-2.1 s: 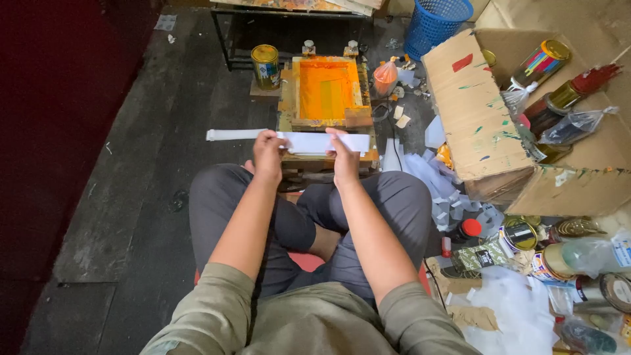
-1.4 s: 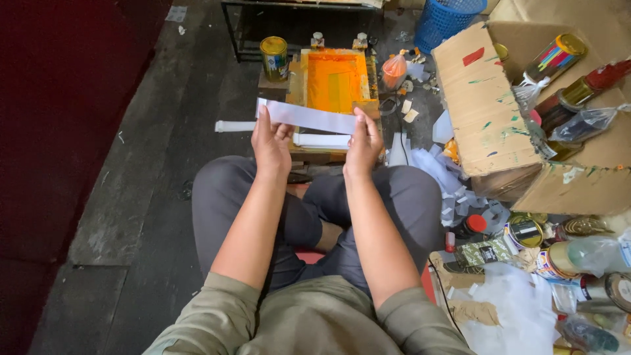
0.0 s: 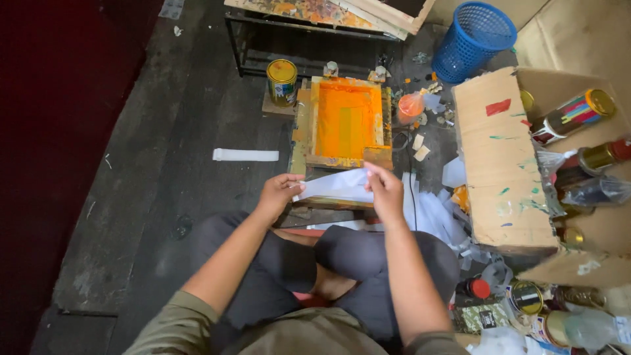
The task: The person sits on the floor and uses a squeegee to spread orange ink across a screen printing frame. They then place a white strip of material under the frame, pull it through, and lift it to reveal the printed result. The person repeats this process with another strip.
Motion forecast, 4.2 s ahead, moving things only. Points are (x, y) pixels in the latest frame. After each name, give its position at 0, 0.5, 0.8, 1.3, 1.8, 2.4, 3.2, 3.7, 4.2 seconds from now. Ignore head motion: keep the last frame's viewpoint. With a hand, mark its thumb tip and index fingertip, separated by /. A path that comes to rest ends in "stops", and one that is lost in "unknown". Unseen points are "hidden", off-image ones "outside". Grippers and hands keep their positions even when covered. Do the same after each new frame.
white translucent strip: (333, 183) (327, 159) (305, 174) (303, 171) (303, 175) (301, 181) (321, 175) (339, 152) (341, 144)
wooden screen printing frame with orange ink: (346, 122) (346, 122) (346, 122) (346, 122) (347, 122) (345, 123) (352, 101) (356, 94) (356, 94)
left hand: (304, 188)/(302, 177) (303, 188)/(305, 180) (297, 186)/(298, 177) (292, 187)/(294, 177) (293, 189)/(294, 178) (291, 192)/(292, 181) (314, 180)/(314, 172) (328, 170)/(325, 155) (347, 178)/(341, 162)
right hand: (368, 175)/(365, 164) (356, 130)/(350, 120) (355, 169)/(354, 137) (362, 173)/(358, 144) (357, 167)/(357, 146) (358, 172)/(360, 141) (369, 134)/(373, 118) (370, 124)/(375, 107) (370, 124)/(374, 107)

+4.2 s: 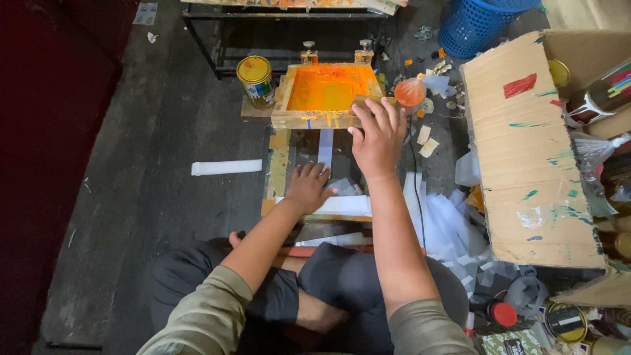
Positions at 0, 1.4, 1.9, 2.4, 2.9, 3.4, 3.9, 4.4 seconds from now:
wooden screen printing frame with orange ink: (327, 95) (325, 123) stops
small wooden squeegee: (367, 103) (343, 162) (313, 127) (315, 121) (304, 169) (308, 127) (307, 117) (305, 163)
left hand: (335, 190)/(328, 170) (280, 181)/(270, 166) (288, 178)/(280, 166) (287, 173)/(280, 160) (288, 183)/(281, 171) (287, 179)/(278, 166) (287, 175)/(279, 163) (287, 183)/(277, 166)
right hand: (350, 128)/(352, 108) (353, 176)/(352, 142) (343, 137)/(335, 139) (335, 138)/(330, 120) (336, 168)/(331, 167) (335, 134)/(334, 134) (334, 133)/(331, 123) (336, 166)/(333, 161)

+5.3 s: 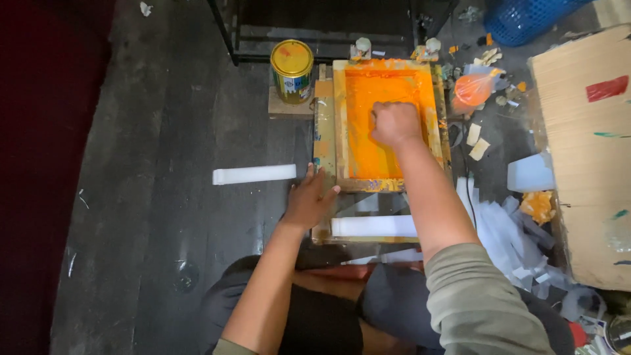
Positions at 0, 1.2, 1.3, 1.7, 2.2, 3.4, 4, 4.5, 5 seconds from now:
small wooden squeegee: (377, 117) (389, 139) (388, 129) (381, 118) (381, 140) (378, 126) (385, 160) (387, 145) (379, 127)
left hand: (338, 187)/(322, 171) (333, 190)/(319, 172) (333, 190)/(320, 173) (338, 188)/(325, 170) (334, 190)/(324, 170) (335, 187)/(325, 170) (327, 197)/(318, 177) (330, 195)/(320, 175) (336, 186)/(325, 167)
right hand: (381, 124)/(380, 116) (397, 147)/(390, 145) (395, 138)/(389, 136) (387, 124)/(382, 117) (388, 158)/(383, 137) (379, 130)/(380, 120) (394, 173)/(387, 163) (395, 153)/(388, 148) (385, 135)/(380, 120)

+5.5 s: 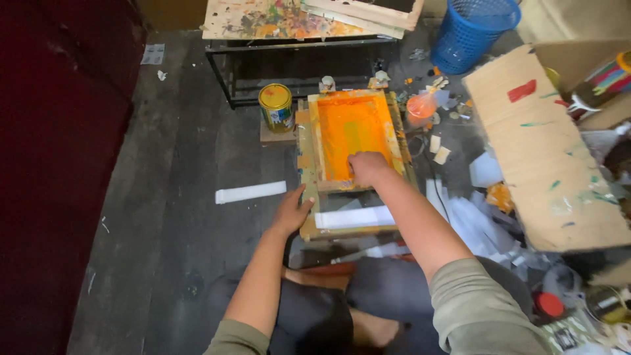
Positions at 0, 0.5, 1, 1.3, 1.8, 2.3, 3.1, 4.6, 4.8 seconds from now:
small wooden squeegee: (353, 166) (354, 167) (349, 140) (348, 150) (369, 168) (357, 151) (354, 150) (348, 145) (352, 156)
right hand: (359, 178)/(355, 169) (362, 174)/(352, 166) (355, 150)/(349, 143) (355, 159)/(348, 143) (376, 176)/(370, 172) (366, 158)/(363, 157) (358, 159)/(354, 141) (348, 151)/(346, 142) (357, 165)/(353, 152)

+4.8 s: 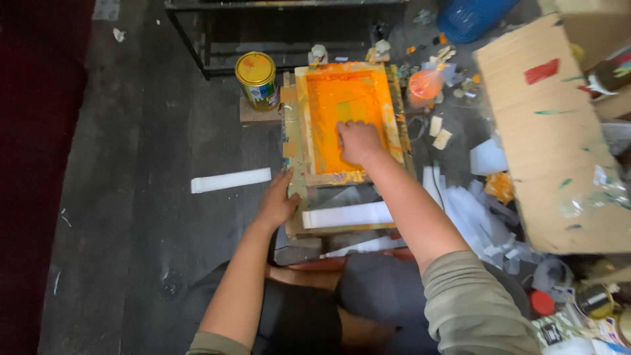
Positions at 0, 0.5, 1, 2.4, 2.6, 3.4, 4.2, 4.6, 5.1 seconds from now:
small wooden squeegee: (342, 138) (345, 159) (340, 118) (347, 124) (345, 120) (350, 162) (334, 124) (340, 147) (385, 168)
right hand: (347, 148)/(343, 134) (353, 169)/(343, 161) (345, 120)/(342, 120) (353, 130)/(347, 124) (349, 125)/(346, 118) (358, 170)/(351, 167) (340, 128)/(338, 125) (345, 158)/(340, 144) (385, 178)/(370, 160)

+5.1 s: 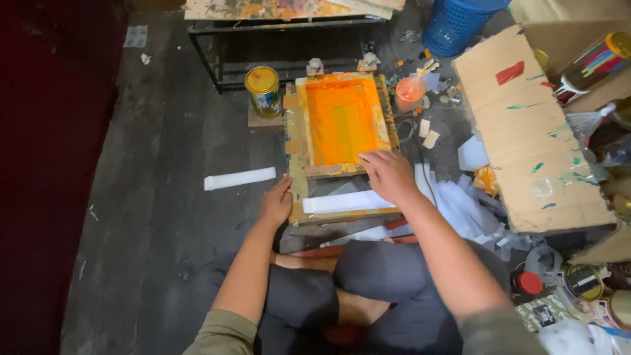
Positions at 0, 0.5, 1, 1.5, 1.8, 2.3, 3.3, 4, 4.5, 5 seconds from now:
white translucent strip: hidden hidden hidden (353, 166) (353, 166) (342, 160) (336, 182) (350, 182) (341, 175) (319, 168)
wooden screen printing frame with orange ink: (343, 124) (343, 124) (342, 125) (342, 119) (343, 109) (345, 108) (344, 124) stops
left hand: (287, 193)/(290, 178) (288, 187)/(289, 178) (289, 188)/(288, 179) (287, 186)/(289, 185) (336, 189)/(336, 182) (333, 181)/(338, 171) (285, 187)/(279, 188) (306, 189)/(301, 191) (299, 191)/(294, 190) (275, 179)/(271, 182)
right hand: (373, 169)/(359, 153) (364, 165)/(357, 146) (355, 176)/(349, 153) (353, 165)/(355, 145) (358, 146)/(365, 125) (359, 146)/(368, 120) (357, 175)/(353, 146) (320, 188)/(321, 197) (341, 173)/(336, 173) (357, 161)/(350, 155)

